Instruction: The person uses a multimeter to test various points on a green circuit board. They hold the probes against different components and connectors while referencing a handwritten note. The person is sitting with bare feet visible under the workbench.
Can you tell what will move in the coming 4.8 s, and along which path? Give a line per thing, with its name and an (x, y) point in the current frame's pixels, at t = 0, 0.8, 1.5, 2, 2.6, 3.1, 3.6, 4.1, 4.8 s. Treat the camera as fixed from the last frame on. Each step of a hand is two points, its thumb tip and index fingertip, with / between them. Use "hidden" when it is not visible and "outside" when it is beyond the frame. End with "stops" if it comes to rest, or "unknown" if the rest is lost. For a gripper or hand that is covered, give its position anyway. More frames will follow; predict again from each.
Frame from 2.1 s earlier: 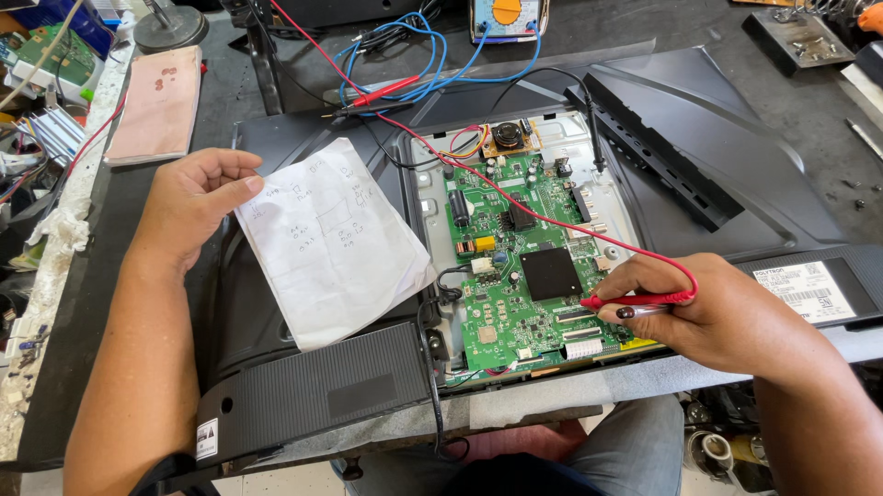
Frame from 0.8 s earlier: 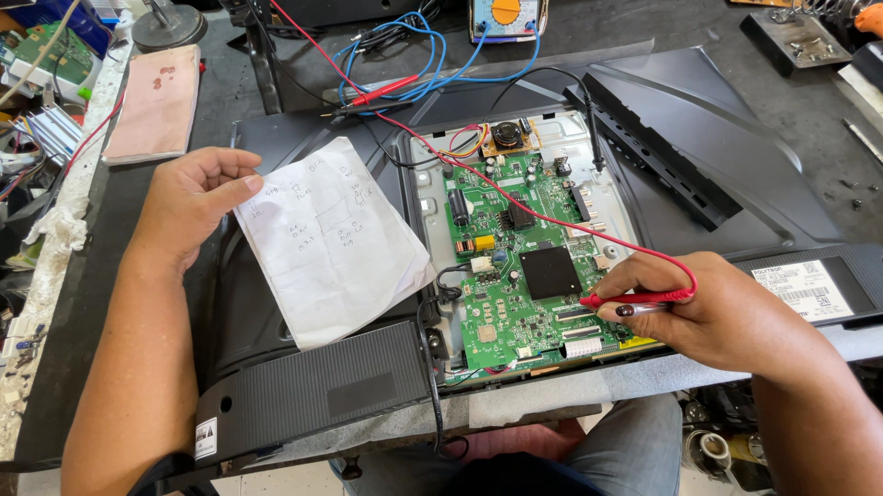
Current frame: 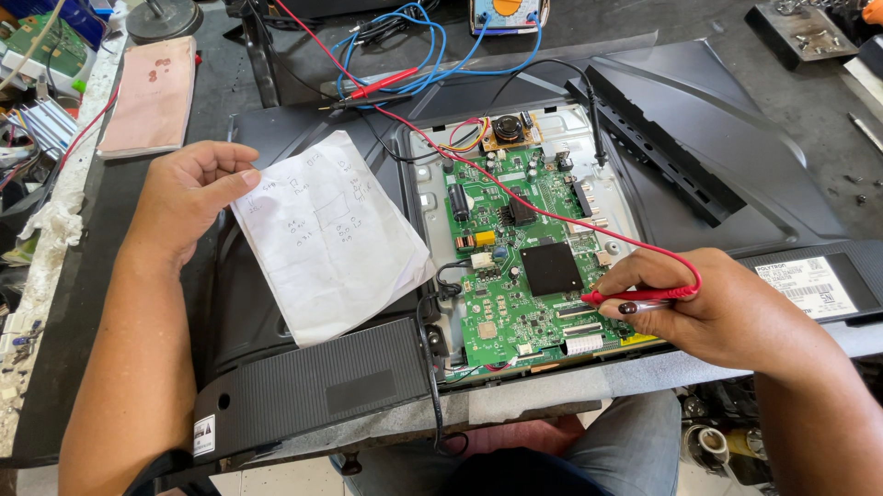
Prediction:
red multimeter probe with red lead: (633, 295) (634, 295) (633, 295) (634, 294) (633, 295) (634, 297) (627, 310) (618, 314) (616, 311)
clear pen with dark end: (644, 306) (644, 306) (644, 306) (644, 305) (644, 306) (646, 310) (642, 316) (625, 318) (620, 319)
right hand: (611, 317)/(600, 300) (612, 316)/(601, 300) (613, 317)/(602, 299) (612, 317)/(602, 300) (611, 316)/(600, 299) (615, 319)/(604, 300) (596, 327)/(590, 323) (585, 331)/(585, 324) (583, 333)/(588, 328)

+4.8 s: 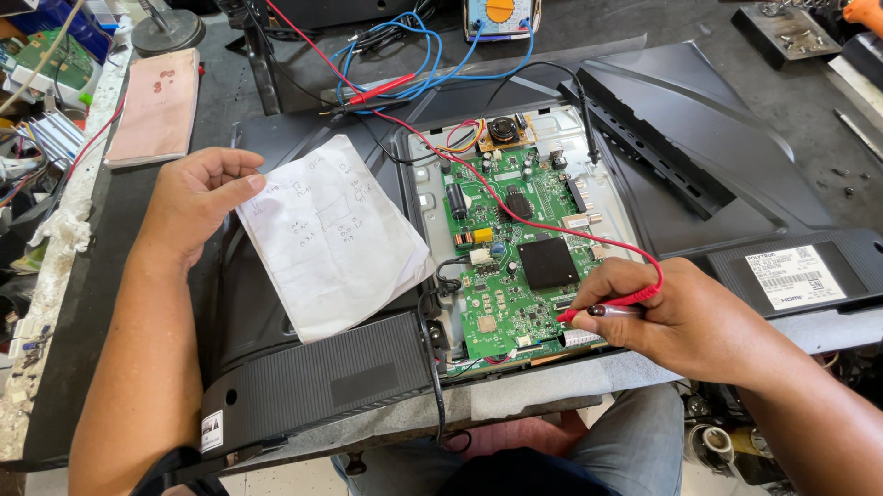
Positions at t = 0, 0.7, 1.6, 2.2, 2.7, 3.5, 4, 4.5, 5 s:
red multimeter probe with red lead: (610, 303) (608, 301) (611, 299) (615, 308) (615, 310) (617, 309) (613, 309) (639, 291) (675, 107)
clear pen with dark end: (614, 310) (618, 301) (621, 299) (621, 314) (621, 320) (621, 317) (619, 316) (665, 287) (691, 85)
right hand: (578, 325)/(584, 320) (588, 317)/(580, 320) (588, 316)/(584, 320) (585, 326)/(584, 321) (587, 331)/(581, 324) (587, 331)/(582, 324) (586, 331)/(581, 324) (611, 306)/(606, 304) (638, 120)/(646, 138)

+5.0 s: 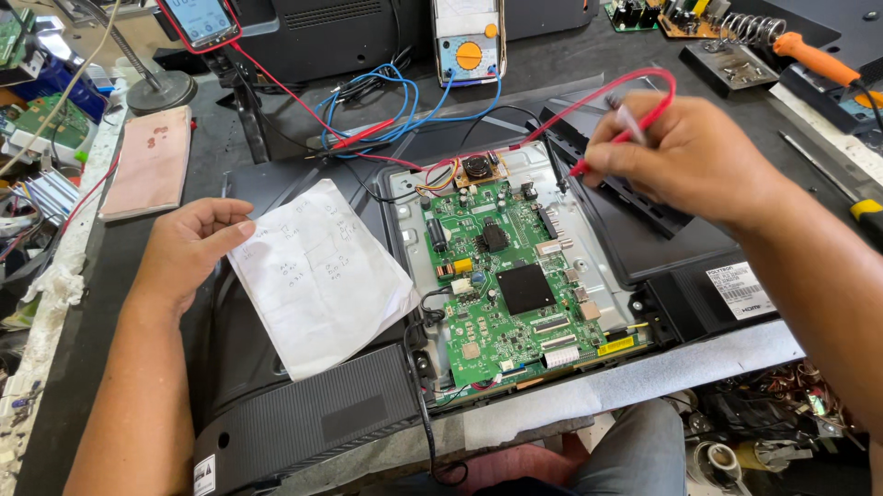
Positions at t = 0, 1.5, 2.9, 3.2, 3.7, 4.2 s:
red multimeter probe with red lead: (617, 141) (572, 169) (564, 177) (564, 177) (563, 177) (566, 183)
clear pen with dark end: (628, 121) (568, 165) (557, 181) stops
right hand: (587, 153)/(596, 168) (543, 186)/(561, 200) (538, 200)/(555, 208) (538, 200)/(555, 209) (539, 201)/(555, 211) (539, 205)/(551, 215)

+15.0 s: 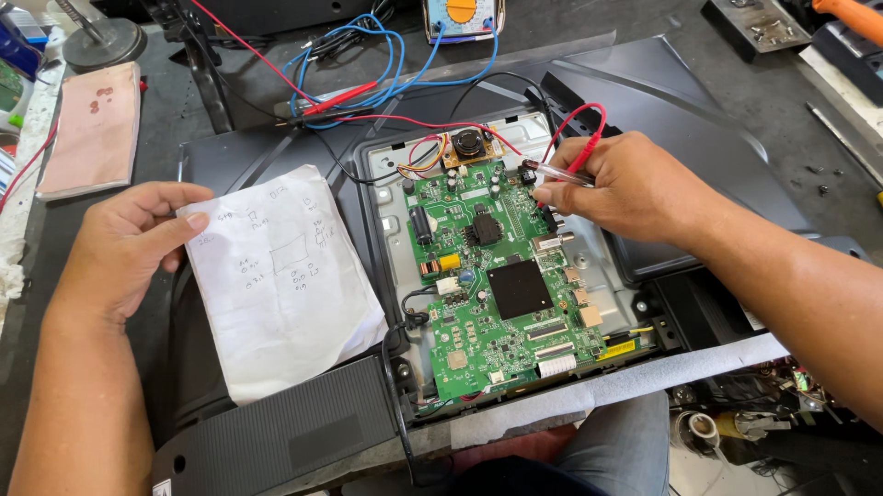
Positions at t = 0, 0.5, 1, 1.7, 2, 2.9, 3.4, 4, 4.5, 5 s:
red multimeter probe with red lead: (573, 168) (574, 168) (572, 170) (579, 215) (573, 287) (568, 292) (566, 294) (571, 286) (567, 290) (558, 295)
clear pen with dark end: (557, 172) (557, 172) (557, 173) (582, 194) (583, 272) (561, 298) (560, 300) (565, 289) (560, 294) (548, 308)
right hand: (542, 191)/(558, 200) (542, 193)/(561, 200) (543, 196)/(559, 201) (545, 243)/(554, 249) (539, 313)/(554, 320) (524, 324)/(545, 330) (525, 324)/(542, 325) (526, 317)/(544, 326) (523, 320)/(538, 321) (520, 326)/(533, 312)

